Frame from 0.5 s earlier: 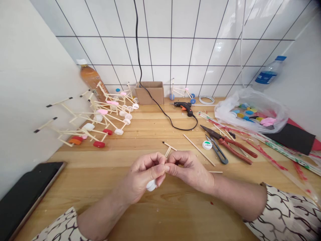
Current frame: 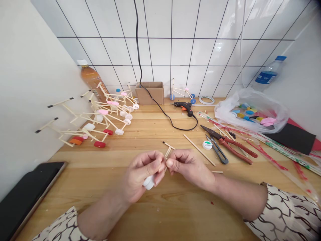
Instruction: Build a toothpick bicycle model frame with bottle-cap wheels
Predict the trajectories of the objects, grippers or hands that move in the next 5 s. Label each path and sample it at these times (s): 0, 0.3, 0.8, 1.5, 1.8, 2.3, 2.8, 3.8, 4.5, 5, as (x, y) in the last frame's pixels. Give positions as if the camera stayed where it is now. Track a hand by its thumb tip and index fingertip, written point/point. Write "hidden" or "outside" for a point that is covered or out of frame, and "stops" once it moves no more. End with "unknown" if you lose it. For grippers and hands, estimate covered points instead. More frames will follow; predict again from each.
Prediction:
white bottle-cap wheel: (148, 182) (149, 176) (151, 177) (152, 184) (149, 178) (152, 181) (152, 184) (153, 183) (152, 179) (155, 174)
left hand: (165, 162)/(159, 167) (164, 155)/(161, 162) (166, 156)/(164, 163) (168, 162)/(161, 172) (165, 157)/(158, 165) (170, 163)/(162, 168) (170, 165)/(160, 173) (169, 165)/(159, 171) (168, 160)/(163, 166) (156, 148)/(161, 149)
right hand: (165, 162)/(173, 171) (165, 161)/(173, 171) (165, 159)/(173, 170) (163, 165)/(164, 182) (166, 161)/(168, 175) (164, 167)/(166, 178) (163, 170)/(164, 180) (163, 167)/(164, 178) (163, 166)/(164, 179) (152, 192)/(153, 166)

